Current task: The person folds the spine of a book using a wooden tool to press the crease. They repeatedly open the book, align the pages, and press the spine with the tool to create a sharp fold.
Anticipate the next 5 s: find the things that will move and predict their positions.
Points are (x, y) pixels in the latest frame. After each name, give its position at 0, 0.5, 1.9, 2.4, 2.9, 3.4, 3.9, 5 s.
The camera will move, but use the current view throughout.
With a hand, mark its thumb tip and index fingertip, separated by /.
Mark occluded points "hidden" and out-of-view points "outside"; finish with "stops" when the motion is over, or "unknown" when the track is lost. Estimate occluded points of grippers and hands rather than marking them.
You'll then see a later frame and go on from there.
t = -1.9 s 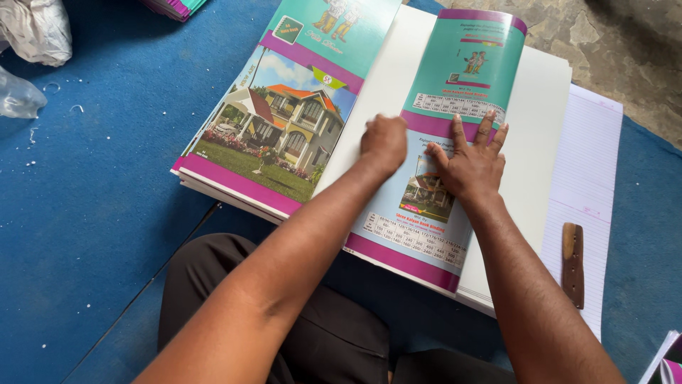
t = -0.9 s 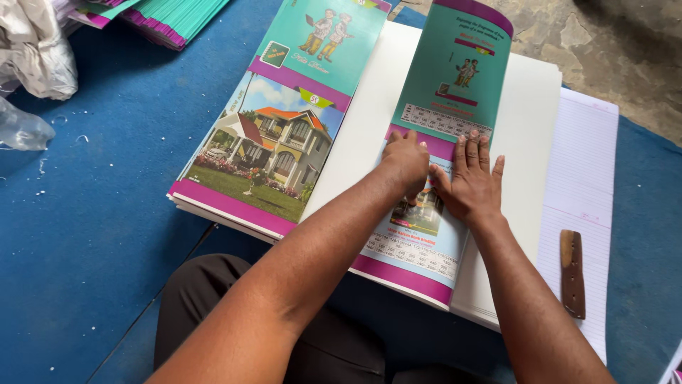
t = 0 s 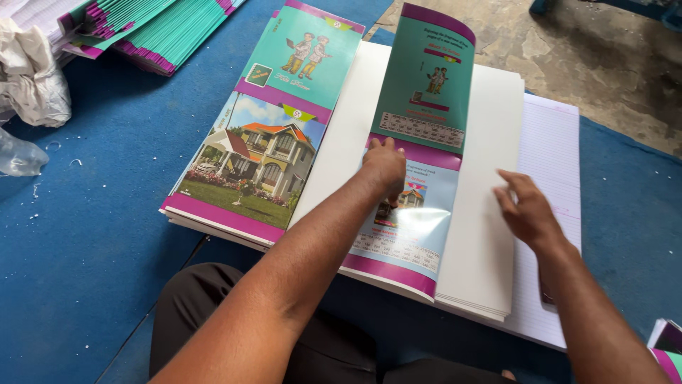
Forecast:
brown wooden creasing tool: (546, 288) (545, 263) (457, 169) (458, 134) (459, 105) (465, 82) (473, 63) (452, 138)
left hand: (394, 207)/(398, 152) (389, 205)/(395, 152) (391, 206)/(421, 151) (391, 205)/(420, 152) (392, 205)/(419, 151) (395, 198)/(418, 153) (400, 192)/(415, 152) (391, 202)/(418, 147)
right hand: (496, 189)/(500, 170) (543, 263)/(567, 253) (458, 184)/(453, 159) (459, 153)/(455, 130) (463, 125)/(458, 103) (470, 102)/(474, 80) (474, 84)/(485, 66) (458, 152)/(455, 131)

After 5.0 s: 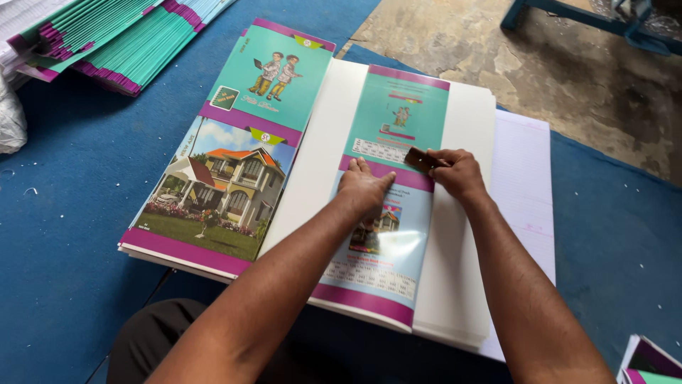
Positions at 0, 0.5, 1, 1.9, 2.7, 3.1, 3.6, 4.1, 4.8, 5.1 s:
brown wooden creasing tool: (425, 162) (418, 223) (413, 269) (406, 316) (517, 286) (515, 274) (512, 258) stops
teal and purple printed cover sheet: (387, 179) (386, 181) (384, 180) (380, 178) (377, 183) (371, 183) (343, 159) (276, 146) (247, 145) (247, 142)
left hand: (368, 227)/(393, 170) (367, 230)/(393, 169) (366, 229)/(392, 171) (361, 224)/(382, 170) (423, 246)/(402, 192) (412, 229)/(399, 227) (360, 172)/(348, 172) (223, 126)/(224, 122) (209, 161)/(180, 150) (210, 161)/(180, 149)
right hand: (434, 173)/(430, 152) (424, 235)/(416, 214) (419, 279)/(405, 258) (419, 324)/(401, 308) (524, 278)/(527, 253) (459, 263)/(482, 247) (462, 266)/(479, 252) (464, 266)/(482, 251) (470, 260)/(484, 246) (470, 258)/(485, 244)

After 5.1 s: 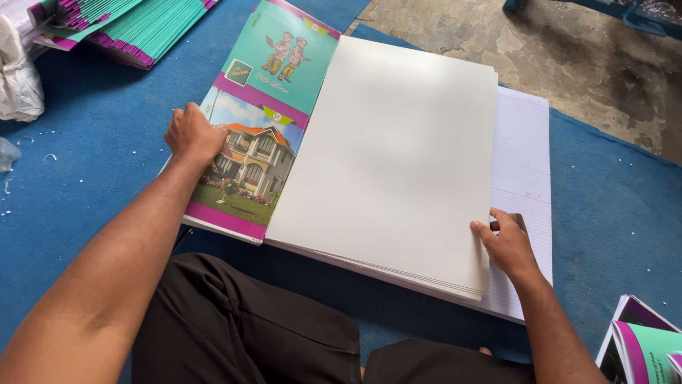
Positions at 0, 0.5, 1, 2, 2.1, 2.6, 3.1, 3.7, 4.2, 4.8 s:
teal and purple printed cover sheet: (261, 112) (254, 112) (240, 107) (195, 99) (186, 96) (134, 95) (115, 87) (101, 104) (78, 103) (78, 103)
stack of folded printed covers: (225, 119) (225, 119) (225, 119) (225, 119) (225, 119) (225, 119) (225, 119) (225, 119) (225, 119) (214, 108)
left hand: (226, 129)/(198, 116) (225, 132)/(193, 140) (221, 134)/(205, 143) (177, 123)/(145, 125) (168, 121)/(138, 124) (117, 127)/(98, 136) (103, 114)/(71, 112) (77, 127)/(40, 123) (170, 112)/(151, 134) (220, 143)/(203, 145)

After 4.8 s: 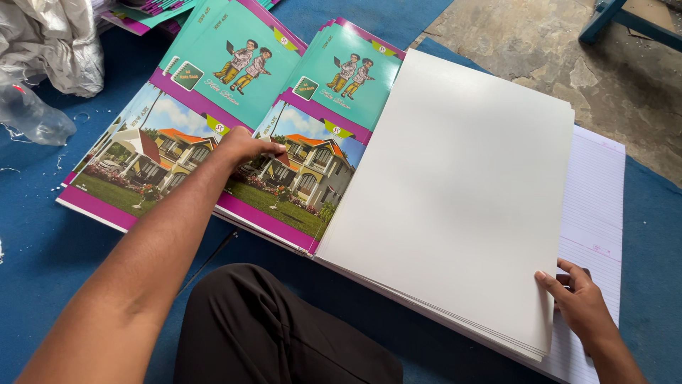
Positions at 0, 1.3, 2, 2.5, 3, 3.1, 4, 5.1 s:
stack of folded printed covers: (318, 130) (313, 125) (292, 112) (219, 106) (210, 117) (211, 118) (205, 121) (205, 121)
teal and purple printed cover sheet: (460, 194) (460, 194) (460, 194) (460, 194) (460, 194) (460, 194) (471, 198) (515, 213)
left hand: (280, 150)/(261, 150) (291, 102)/(267, 97) (268, 97)/(256, 84) (187, 88)/(169, 65) (183, 105)/(158, 90) (187, 107)/(155, 92) (376, 195)/(349, 163) (408, 190)/(398, 177)
right hand: (539, 273)/(558, 267) (537, 272)/(556, 267) (538, 272)/(557, 267) (540, 274)/(557, 268) (544, 273)/(565, 270) (545, 274)/(568, 269) (536, 266)/(551, 266) (618, 281)/(629, 266)

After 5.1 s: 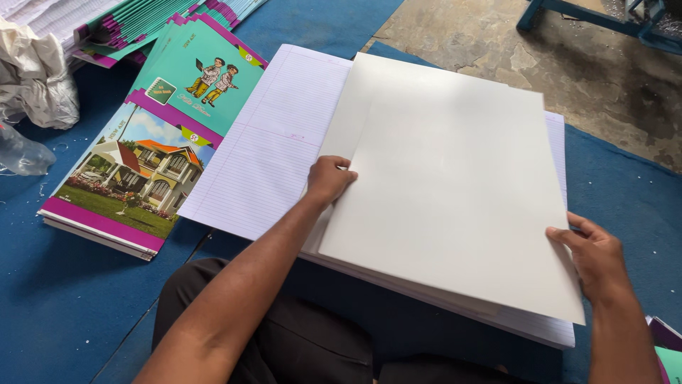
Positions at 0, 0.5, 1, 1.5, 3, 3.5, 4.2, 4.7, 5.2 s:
teal and purple printed cover sheet: (448, 181) (455, 177) (441, 170) (421, 150) (412, 161) (413, 162) (418, 160) (418, 155) (416, 152)
left hand: (357, 175)/(349, 164) (366, 180)/(362, 169) (368, 185)/(363, 171) (389, 145)/(372, 164) (361, 157)/(360, 154) (370, 144)/(373, 146) (398, 202)/(415, 144) (395, 198)/(416, 148) (412, 163)/(395, 133)
right hand: (551, 235)/(563, 221) (564, 193)/(559, 180) (448, 184)/(440, 158) (393, 186)/(394, 165) (404, 163)/(432, 132) (402, 165)/(430, 134) (422, 166)/(438, 136) (424, 168)/(437, 144) (484, 195)/(485, 181)

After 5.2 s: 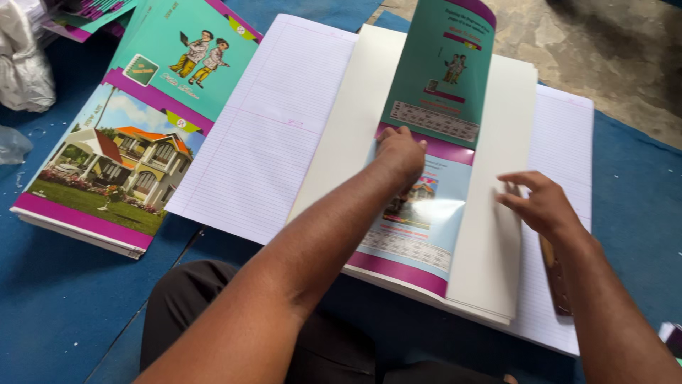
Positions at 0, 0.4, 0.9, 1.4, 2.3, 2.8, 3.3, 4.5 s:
brown wooden creasing tool: (555, 275) (558, 271) (511, 205) (466, 191) (472, 110) (479, 78) (491, 60) (472, 159)
left hand: (421, 163)/(403, 129) (399, 200)/(424, 145) (400, 201)/(425, 146) (397, 202)/(425, 147) (399, 195)/(423, 147) (404, 194)/(418, 147) (402, 189)/(415, 145) (406, 203)/(417, 146)
right hand: (498, 199)/(500, 183) (543, 268)/(566, 260) (516, 214)/(511, 189) (475, 204)/(464, 179) (483, 127)/(477, 105) (487, 97)/(487, 73) (493, 79)/(504, 60) (478, 172)/(472, 149)

